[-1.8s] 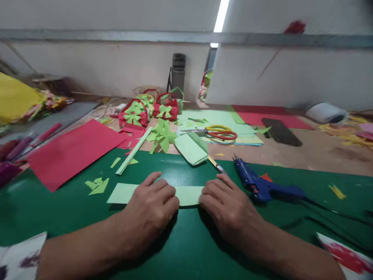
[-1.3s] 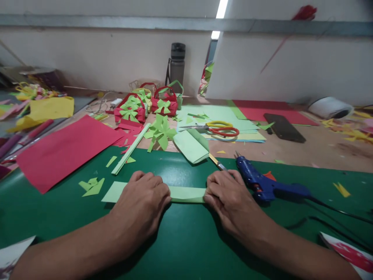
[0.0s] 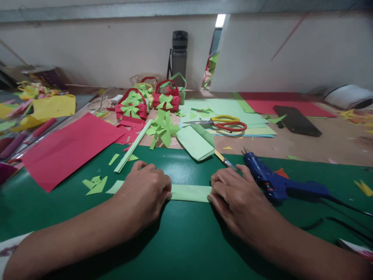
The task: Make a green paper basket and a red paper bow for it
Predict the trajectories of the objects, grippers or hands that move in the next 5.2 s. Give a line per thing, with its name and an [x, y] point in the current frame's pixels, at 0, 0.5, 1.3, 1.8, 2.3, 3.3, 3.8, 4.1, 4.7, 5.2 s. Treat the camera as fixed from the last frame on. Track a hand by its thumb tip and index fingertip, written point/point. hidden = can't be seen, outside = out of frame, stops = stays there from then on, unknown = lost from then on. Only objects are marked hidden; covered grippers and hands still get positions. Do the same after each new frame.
left hand: [168, 188]/[165, 200] [166, 195]/[166, 205] [165, 189]/[160, 200] [163, 187]/[158, 196] [166, 188]/[159, 196] [165, 194]/[180, 195] [165, 199]/[187, 197] [164, 199]/[187, 199] [167, 199]/[189, 200] [160, 200]/[173, 201]
right hand: [214, 190]/[218, 203] [208, 197]/[210, 203] [209, 187]/[213, 202] [208, 188]/[212, 201] [208, 188]/[213, 202] [206, 202]/[187, 198] [208, 208]/[192, 202] [230, 207]/[207, 204] [232, 205]/[217, 212] [189, 191]/[188, 193]

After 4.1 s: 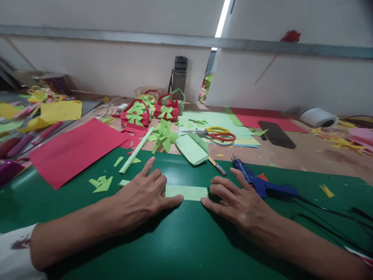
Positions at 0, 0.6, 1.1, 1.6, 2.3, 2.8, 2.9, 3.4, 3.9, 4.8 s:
light green paper strip: [174, 191] [174, 192] [172, 190] [173, 192] [171, 194] [167, 193] [167, 193] [165, 192] [166, 192] [172, 192]
left hand: [164, 197]/[185, 197] [167, 197]/[186, 198] [161, 198]/[171, 200] [163, 193]/[159, 202] [144, 195]/[141, 203] [138, 187]/[134, 196] [138, 186]/[132, 196] [137, 185]/[132, 195] [137, 186]/[133, 194] [143, 200]/[174, 200]
right hand: [221, 203]/[201, 202] [222, 200]/[210, 207] [186, 191]/[185, 193] [190, 193]/[193, 197] [185, 196]/[190, 206] [185, 193]/[191, 203] [185, 192]/[191, 203] [185, 191]/[192, 202] [184, 190]/[192, 203] [187, 193]/[188, 198]

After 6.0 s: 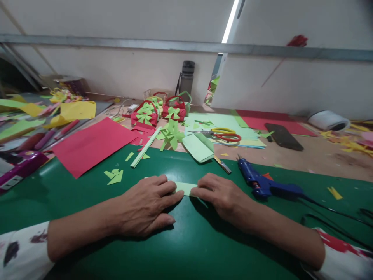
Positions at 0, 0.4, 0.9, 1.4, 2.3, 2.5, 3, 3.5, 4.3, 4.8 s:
left hand: [177, 220]/[180, 202] [185, 235]/[189, 200] [153, 211]/[160, 195] [135, 203]/[144, 191] [175, 212]/[181, 204] [183, 205]/[178, 205] [193, 206]/[187, 196] [189, 199]/[186, 205] [185, 191]/[180, 201] [182, 188]/[174, 195]
right hand: [204, 191]/[193, 195] [203, 199]/[193, 199] [205, 198]/[194, 199] [204, 196]/[194, 199] [257, 209]/[233, 204] [244, 206]/[231, 198] [225, 199]/[225, 203] [217, 201]/[216, 207] [216, 195]/[219, 207] [217, 192]/[221, 204]

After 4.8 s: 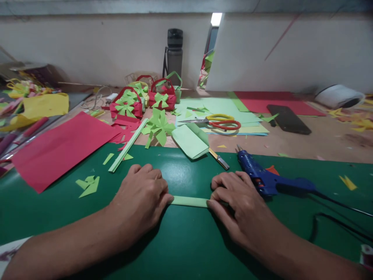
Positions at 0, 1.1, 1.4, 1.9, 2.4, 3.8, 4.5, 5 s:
light green paper strip: [174, 200] [173, 200] [175, 200] [177, 199] [177, 200] [170, 200] [169, 200] [163, 198]
left hand: [170, 193]/[161, 202] [170, 190]/[163, 198] [169, 190]/[163, 199] [175, 202]/[197, 201] [171, 206]/[191, 203] [165, 195]/[169, 196] [154, 197]/[150, 205] [132, 189]/[130, 200]
right hand: [211, 196]/[216, 210] [217, 197]/[220, 211] [223, 198]/[225, 211] [217, 201]/[201, 198] [221, 217]/[203, 207] [181, 199]/[178, 200] [179, 197]/[182, 204] [181, 194]/[185, 205]

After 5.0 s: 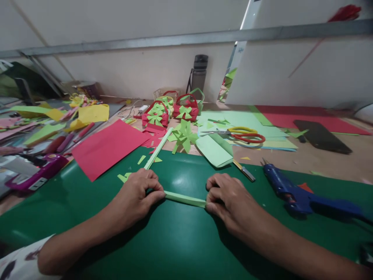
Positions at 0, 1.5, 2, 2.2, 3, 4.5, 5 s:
light green paper strip: [192, 201] [195, 200] [199, 202] [201, 203] [208, 187] [194, 156] [199, 179]
left hand: [165, 189]/[162, 199] [174, 205]/[200, 203] [133, 194]/[154, 190] [186, 216]/[195, 207] [203, 194]/[205, 197] [183, 152]/[176, 164] [197, 182]/[201, 192]
right hand: [208, 200]/[213, 211] [208, 198]/[205, 197] [206, 198]/[204, 196] [208, 198]/[208, 198] [247, 201]/[239, 208] [283, 160]/[273, 172] [240, 191]/[232, 196]

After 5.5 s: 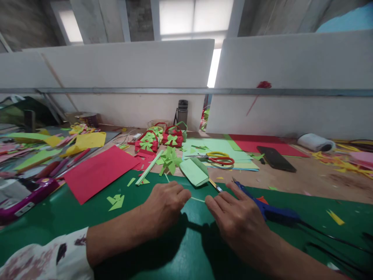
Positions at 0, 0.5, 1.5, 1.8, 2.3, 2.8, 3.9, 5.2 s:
light green paper strip: [192, 198] [194, 185] [185, 191] [183, 187] [197, 197] [206, 169] [190, 197] [181, 188]
left hand: [177, 198]/[183, 204] [157, 171]/[162, 178] [168, 189]/[177, 195] [170, 186]/[174, 194] [179, 192]/[184, 201] [168, 162]/[169, 172] [175, 171]/[177, 179] [182, 180]/[185, 189]
right hand: [217, 203]/[209, 211] [230, 193]/[218, 198] [223, 196]/[215, 205] [221, 187]/[218, 189] [222, 198]/[214, 207] [217, 183]/[221, 201] [202, 218]/[206, 229] [199, 213]/[200, 223]

